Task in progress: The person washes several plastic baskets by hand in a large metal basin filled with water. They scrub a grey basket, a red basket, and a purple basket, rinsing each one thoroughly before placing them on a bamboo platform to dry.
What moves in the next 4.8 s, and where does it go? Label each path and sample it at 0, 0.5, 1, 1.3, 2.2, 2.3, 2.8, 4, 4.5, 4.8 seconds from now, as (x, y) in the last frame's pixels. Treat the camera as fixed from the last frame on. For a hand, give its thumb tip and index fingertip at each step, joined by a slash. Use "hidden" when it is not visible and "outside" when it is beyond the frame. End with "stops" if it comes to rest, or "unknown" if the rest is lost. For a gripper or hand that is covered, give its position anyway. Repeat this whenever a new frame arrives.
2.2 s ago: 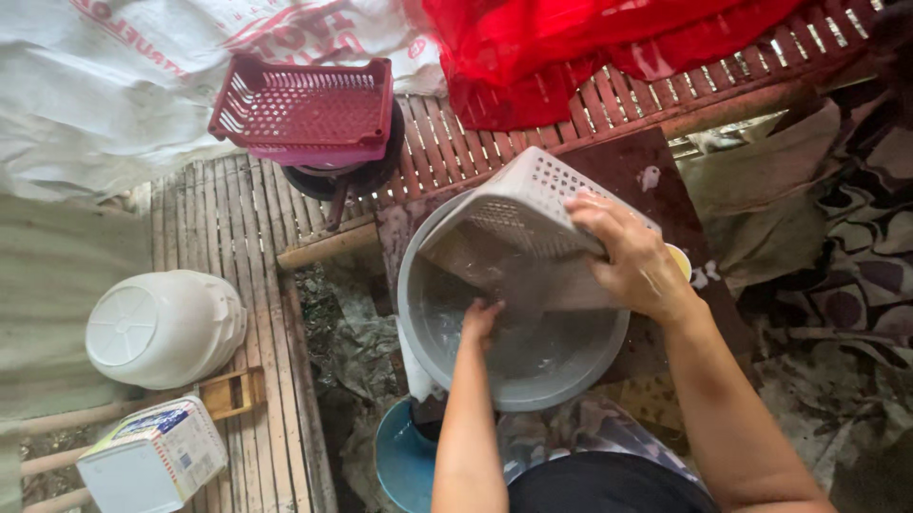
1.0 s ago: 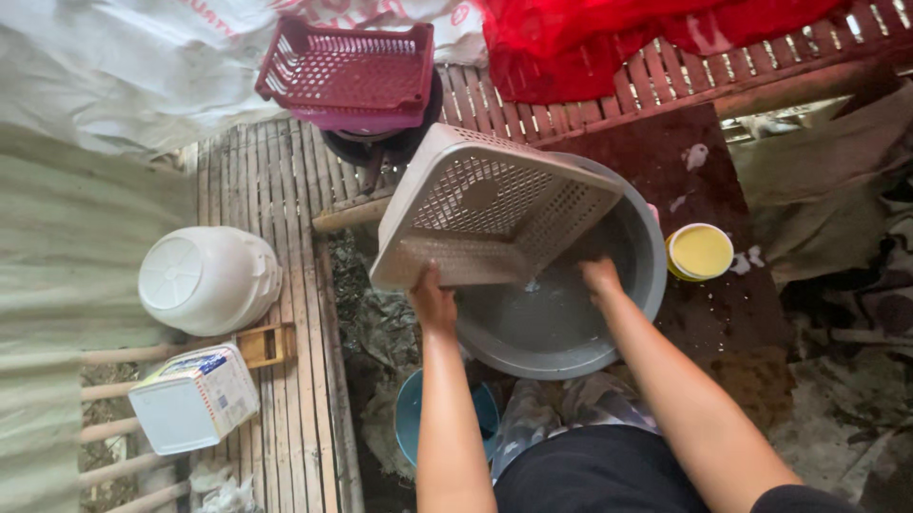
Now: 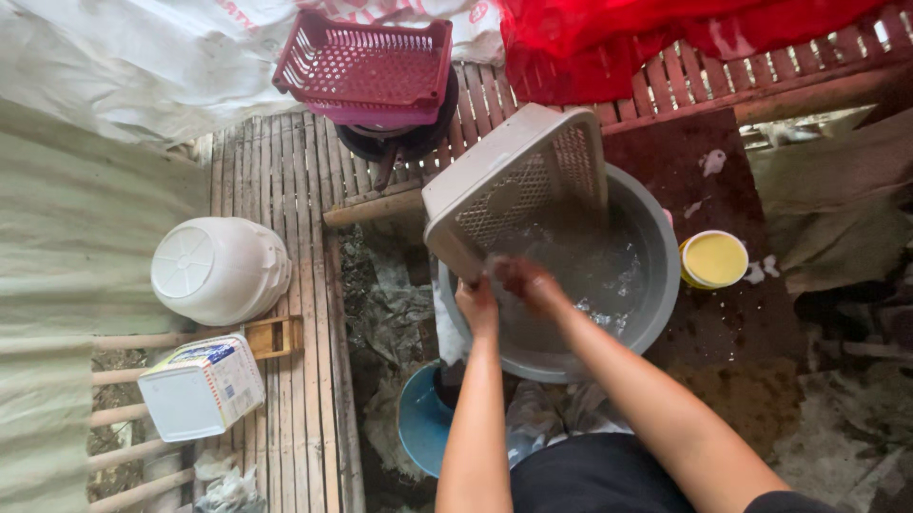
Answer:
grey plastic basket: (521, 192) (539, 171) (538, 187) (541, 200) (559, 197) (558, 192) (529, 168) (547, 177) (610, 178) (616, 180)
left hand: (483, 273)/(479, 265) (473, 254)/(464, 244) (459, 264)/(438, 224) (478, 270)/(464, 228) (452, 281)/(440, 251) (450, 275)/(432, 249) (430, 274)/(412, 244) (446, 276)/(436, 241) (477, 287)/(473, 245) (482, 291)/(479, 248)
right hand: (513, 263)/(499, 260) (526, 284)/(499, 257) (545, 284)/(531, 255) (545, 302)/(525, 285) (534, 276)/(518, 252) (530, 266)/(517, 240) (564, 267)/(565, 254) (522, 243)/(535, 235) (545, 214)/(544, 205) (553, 214)/(551, 202)

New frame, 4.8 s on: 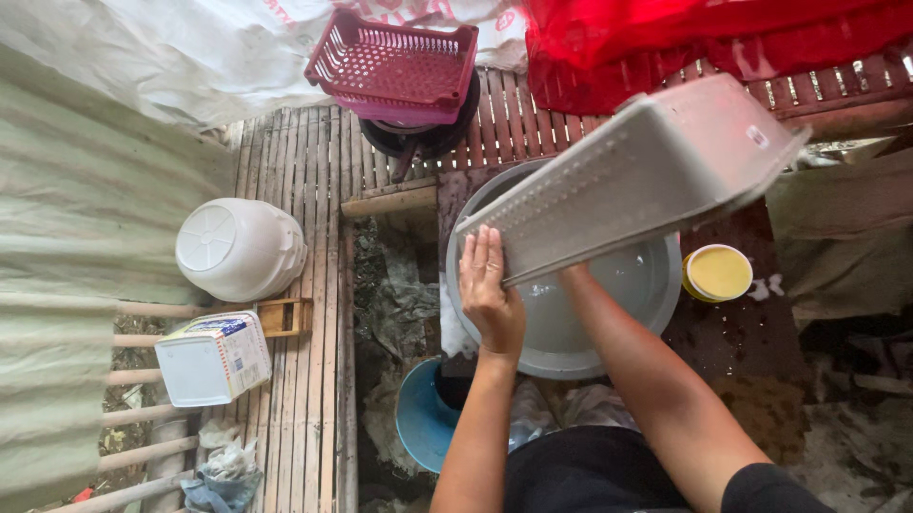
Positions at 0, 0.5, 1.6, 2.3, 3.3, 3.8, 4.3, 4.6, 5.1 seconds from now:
grey plastic basket: (631, 174) (622, 173) (502, 257) (502, 242) (524, 234) (553, 236) (533, 238) (512, 211) (504, 222)
left hand: (494, 274)/(495, 230) (486, 264)/(485, 227) (432, 264)/(418, 228) (481, 259)/(452, 223) (485, 249)/(491, 238) (530, 249)/(530, 234) (512, 263)/(510, 249) (484, 258)/(488, 252) (440, 267)/(449, 255)
right hand: (570, 215)/(569, 205) (560, 220)/(564, 209) (600, 251)/(601, 251) (556, 204)/(553, 179) (535, 228)/(572, 177) (529, 182)/(606, 118) (583, 170)/(579, 137) (612, 220)/(566, 229) (622, 212)/(599, 210)

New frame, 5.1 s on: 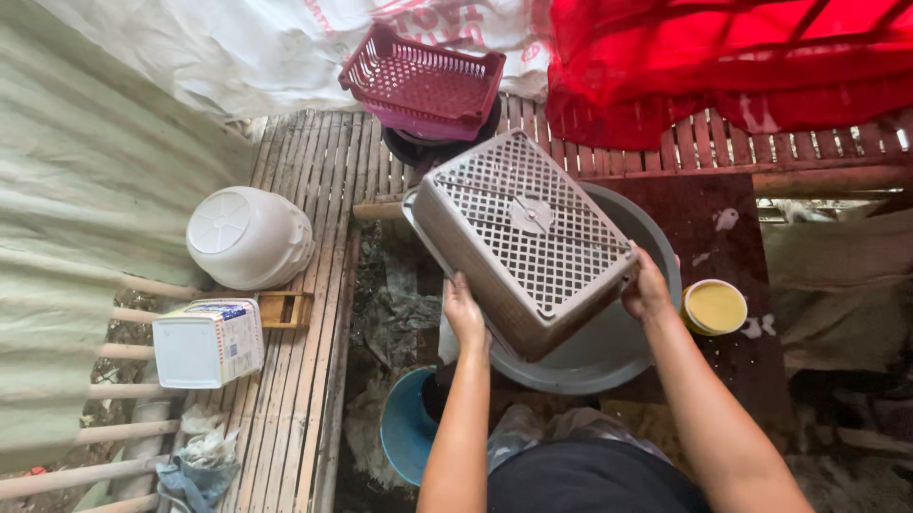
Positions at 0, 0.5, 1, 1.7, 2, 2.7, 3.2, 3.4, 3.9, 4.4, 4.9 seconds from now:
grey plastic basket: (521, 239) (529, 238) (533, 239) (425, 224) (290, 277) (212, 363) (231, 366) (233, 373) (230, 373) (224, 363) (224, 363)
left hand: (456, 275)/(465, 265) (462, 273)/(469, 267) (466, 281)/(475, 275) (404, 319)/(413, 301) (303, 354)/(308, 349) (219, 417)/(232, 407) (244, 429)/(255, 413) (233, 411)/(235, 435) (237, 367)/(212, 383) (354, 225)/(343, 217) (423, 231)/(420, 222)
right hand: (634, 243)/(612, 240) (635, 242)/(621, 237) (644, 241)/(623, 240) (550, 226)/(538, 232) (389, 282)/(384, 282) (270, 346)/(273, 328) (275, 357)/(272, 317) (278, 362)/(280, 329) (346, 259)/(340, 248) (482, 121)/(480, 97) (473, 116)/(473, 99)

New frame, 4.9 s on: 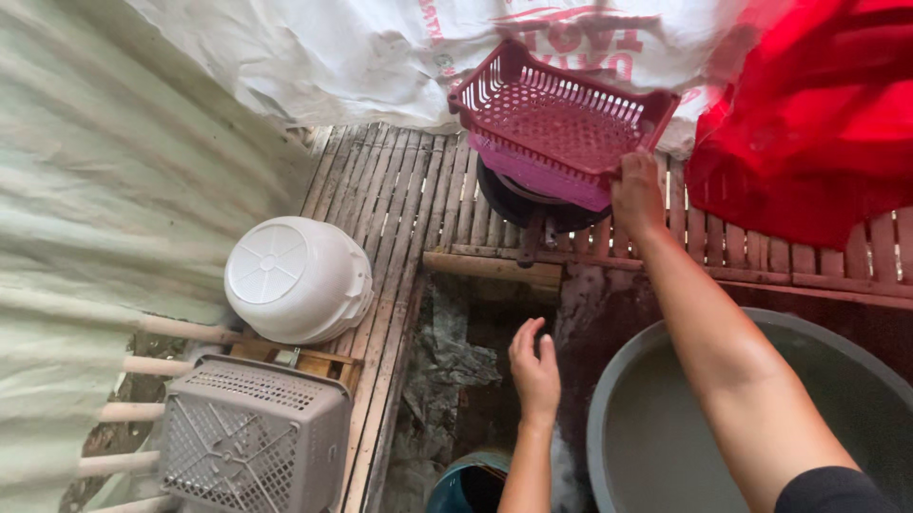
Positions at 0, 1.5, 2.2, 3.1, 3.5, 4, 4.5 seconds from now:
red plastic basket: (564, 114) (637, 403) (652, 363) (648, 350) (672, 373) (670, 420) (801, 376)
left hand: (546, 337)/(540, 321) (635, 477)/(633, 474) (648, 465)/(629, 438) (651, 469)/(629, 442) (634, 459)/(618, 429) (636, 418)/(630, 401) (692, 435)/(683, 418)
right hand: (618, 179)/(623, 158) (726, 482)/(722, 469) (678, 507)/(667, 467) outside/(656, 481) (722, 485)/(716, 459) (800, 448)/(803, 420) (768, 460)/(761, 446)

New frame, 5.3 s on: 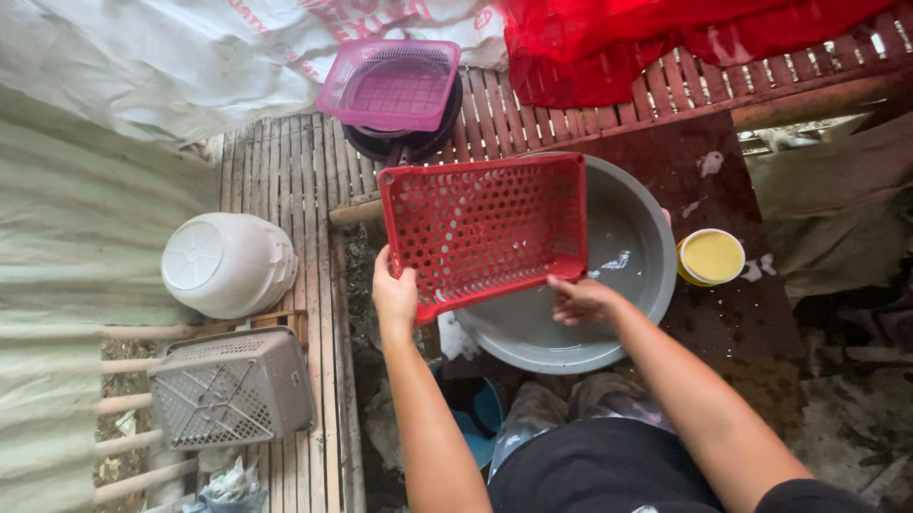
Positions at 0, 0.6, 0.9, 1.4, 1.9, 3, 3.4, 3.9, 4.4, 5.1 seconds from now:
red plastic basket: (485, 232) (501, 208) (513, 201) (528, 205) (526, 232) (532, 243) (530, 251) (524, 268) (521, 265) (542, 237)
left hand: (409, 269)/(391, 246) (489, 211)/(436, 194) (510, 203)/(465, 178) (529, 207)/(482, 182) (534, 245)/(466, 204) (518, 243)/(461, 224) (472, 255)/(444, 238) (451, 289)/(432, 265) (449, 290)/(421, 256) (448, 275)/(442, 265)
right hand: (554, 278)/(559, 299) (515, 229)/(502, 241) (515, 279)/(511, 274) (530, 291)/(531, 263) (561, 273)/(572, 255) (515, 214)/(506, 211) (494, 248)/(492, 222) (493, 268)/(500, 241) (491, 269)/(497, 241) (594, 199)/(593, 182)

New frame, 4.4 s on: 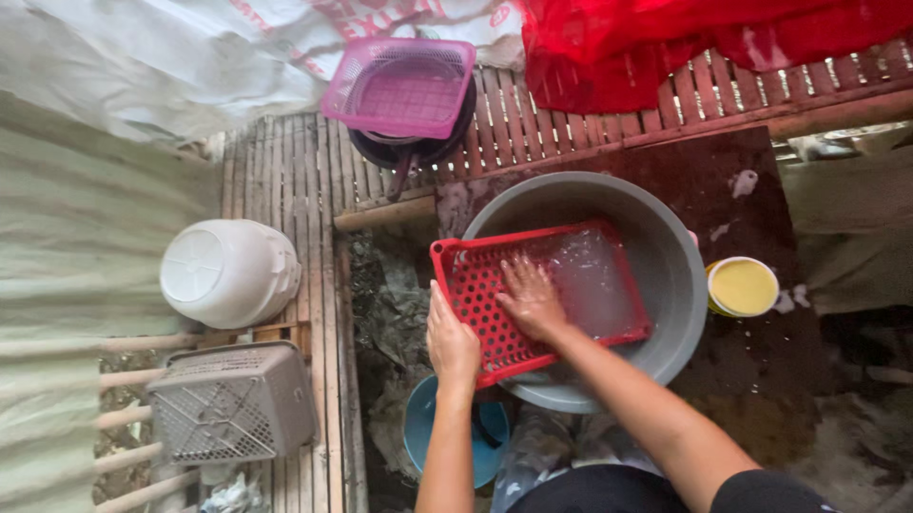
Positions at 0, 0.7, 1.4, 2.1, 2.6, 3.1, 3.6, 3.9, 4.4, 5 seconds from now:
red plastic basket: (539, 299) (564, 270) (614, 256) (617, 267) (618, 268) (616, 268) (619, 267) (615, 267) (606, 274) (525, 273)
left hand: (460, 321)/(431, 284) (459, 302)/(452, 290) (527, 275)/(511, 265) (557, 260)/(526, 241) (606, 238)/(605, 220) (551, 259)/(521, 251) (543, 277)/(532, 263) (542, 321)/(538, 315) (585, 272)/(608, 260) (487, 250)/(486, 230)
right hand: (504, 293)/(512, 262) (626, 235)/(626, 216) (685, 225)/(697, 204) (692, 232)/(696, 210) (694, 233)/(696, 211) (693, 235)/(696, 212) (698, 235)/(704, 214) (699, 232)/(701, 212) (622, 239)/(645, 200) (618, 263)/(602, 266)

